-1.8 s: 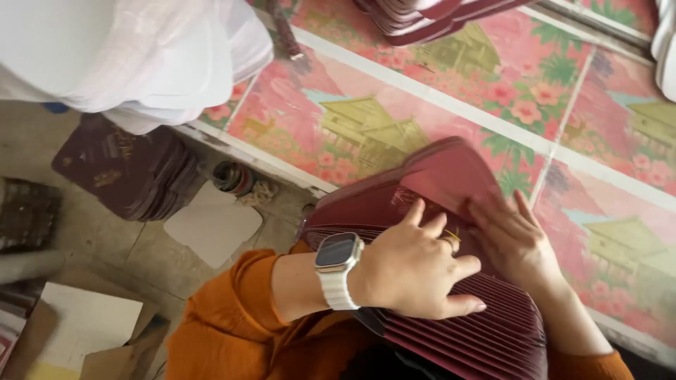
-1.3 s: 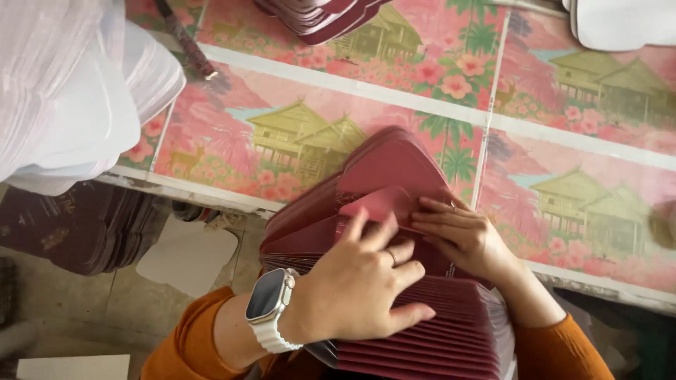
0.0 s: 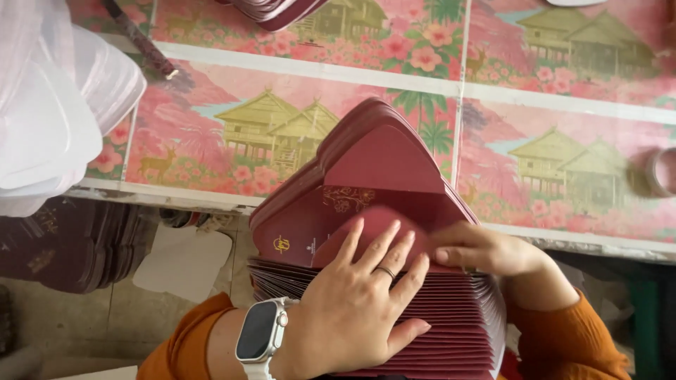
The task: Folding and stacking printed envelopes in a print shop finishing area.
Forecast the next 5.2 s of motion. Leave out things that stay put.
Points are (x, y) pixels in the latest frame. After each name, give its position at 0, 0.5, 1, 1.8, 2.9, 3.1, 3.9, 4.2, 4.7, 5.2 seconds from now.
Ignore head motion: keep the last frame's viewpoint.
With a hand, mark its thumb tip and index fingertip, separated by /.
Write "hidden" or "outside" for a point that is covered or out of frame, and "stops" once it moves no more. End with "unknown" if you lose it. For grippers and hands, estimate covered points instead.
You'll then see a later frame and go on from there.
stack of maroon printed envelopes: (378, 245) (394, 247) (384, 248) (376, 243) (380, 241) (378, 246) (374, 252) (367, 246) (375, 235) (369, 242)
left hand: (428, 327)/(425, 256) (430, 329)/(419, 265) (427, 316)/(416, 262) (423, 304)/(409, 249) (424, 309)/(410, 257) (425, 314)/(413, 260) (430, 311)/(405, 264) (433, 311)/(428, 229) (418, 277)/(404, 230) (414, 287)/(393, 257)
right hand: (436, 259)/(426, 271) (423, 174)/(421, 159) (408, 221)/(395, 207) (414, 221)/(397, 210) (410, 214)/(410, 154) (410, 217)/(398, 205) (407, 208)/(398, 183) (419, 204)/(410, 157) (415, 200)/(407, 152) (402, 215)/(396, 163)

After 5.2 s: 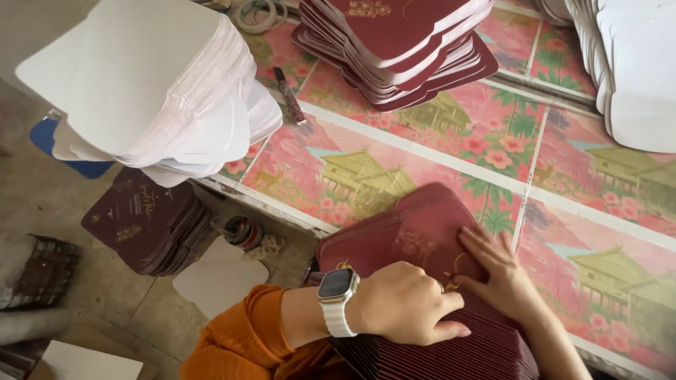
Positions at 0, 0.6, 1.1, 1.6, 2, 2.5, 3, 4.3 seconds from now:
left hand: (466, 331)/(448, 305) (466, 325)/(459, 301) (469, 327)/(472, 301) (471, 324)/(465, 296) (470, 326)/(467, 300) (472, 330)/(486, 295) (473, 328)/(483, 270) (472, 333)/(449, 295)
right hand: (456, 281)/(461, 232) (466, 290)/(462, 270) (482, 293)/(460, 279) (513, 274)/(478, 271) (495, 296)/(461, 280) (502, 265)/(479, 235) (466, 271)/(466, 228) (465, 274)/(463, 239)

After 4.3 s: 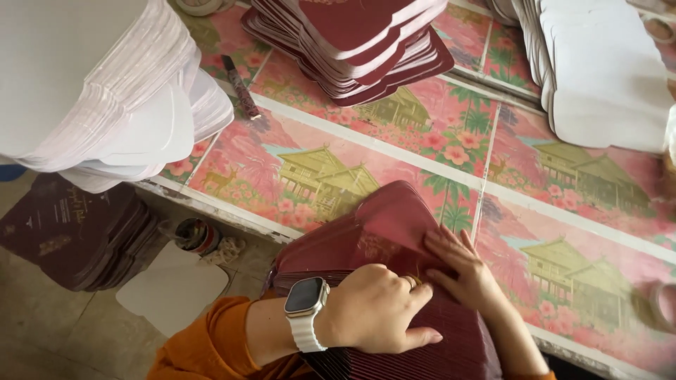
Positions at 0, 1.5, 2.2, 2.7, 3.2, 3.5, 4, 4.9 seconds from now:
left hand: (438, 337)/(414, 299) (444, 347)/(461, 285) (438, 344)/(426, 301) (442, 350)/(422, 306) (445, 352)/(467, 300) (444, 344)/(429, 300) (448, 348)/(432, 306) (441, 325)/(434, 283)
right hand: (428, 273)/(426, 238) (449, 259)/(443, 229) (450, 287)/(427, 270) (469, 283)/(441, 274) (456, 255)/(445, 226) (460, 291)/(431, 271) (492, 268)/(443, 259) (449, 275)/(423, 264)

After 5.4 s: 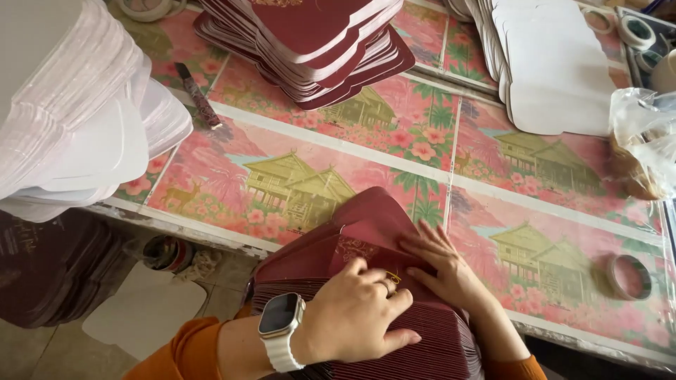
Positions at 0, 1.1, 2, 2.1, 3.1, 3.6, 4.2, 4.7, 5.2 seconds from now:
stack of maroon printed envelopes: (370, 296) (372, 299) (375, 300) (376, 298) (381, 304) stops
left hand: (419, 340)/(396, 306) (427, 351)/(390, 318) (426, 335)/(384, 306) (423, 331)/(394, 297) (421, 333)/(403, 293) (425, 333)/(395, 294) (428, 342)/(402, 300) (424, 333)/(405, 286) (422, 332)/(402, 288)
right hand: (408, 271)/(400, 242) (406, 275)/(399, 241) (409, 277)/(405, 230) (410, 279)/(399, 251) (401, 273)/(399, 222) (403, 267)/(403, 220) (407, 276)/(401, 257) stops

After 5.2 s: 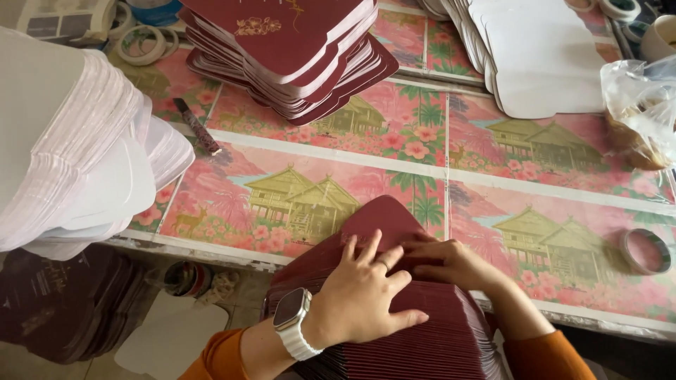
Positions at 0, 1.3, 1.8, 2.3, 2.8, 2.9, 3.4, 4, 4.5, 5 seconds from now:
stack of maroon printed envelopes: (386, 304) (386, 314) (395, 313) (400, 296) (399, 304) (403, 298) (394, 309) (388, 326) (392, 314) (386, 309)
left hand: (424, 320)/(403, 280) (422, 322)/(404, 279) (422, 328)/(412, 275) (425, 330)/(415, 273) (425, 336)/(412, 280) (427, 342)/(430, 269) (427, 335)/(412, 278) (424, 331)/(405, 274) (423, 340)/(410, 276) (419, 338)/(401, 282)
right hand: (415, 273)/(399, 254) (421, 239)/(410, 235) (428, 224)/(420, 202) (418, 231)/(431, 240) (425, 221)/(411, 236) (444, 213)/(424, 210) (440, 205)/(431, 200) (421, 219)/(405, 240) (426, 207)/(417, 217) (433, 199)/(421, 216)

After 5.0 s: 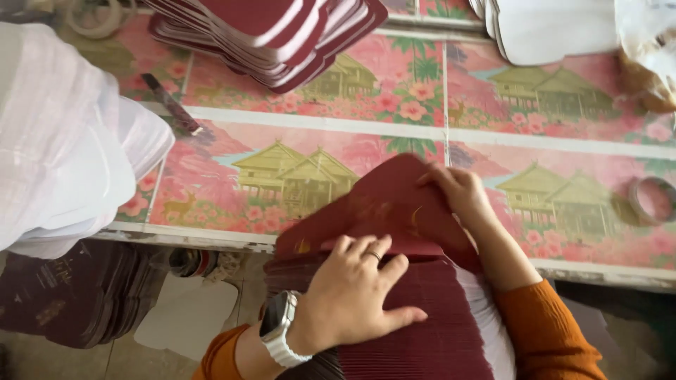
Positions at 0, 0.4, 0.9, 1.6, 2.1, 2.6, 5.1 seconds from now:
stack of maroon printed envelopes: (389, 285) (379, 294) (389, 283) (382, 291) (377, 291) (368, 290) (341, 275)
left hand: (424, 316)/(402, 258) (421, 302)/(402, 245) (395, 247)/(369, 207) (332, 257)/(318, 210) (402, 347)/(417, 309) (380, 316)/(376, 221) (269, 255)/(254, 246)
right hand: (432, 165)/(420, 184) (411, 240)/(402, 240) (431, 236)/(438, 193) (441, 231)/(427, 207) (367, 198)/(368, 201) (372, 203)/(380, 223) (335, 235)/(334, 232)

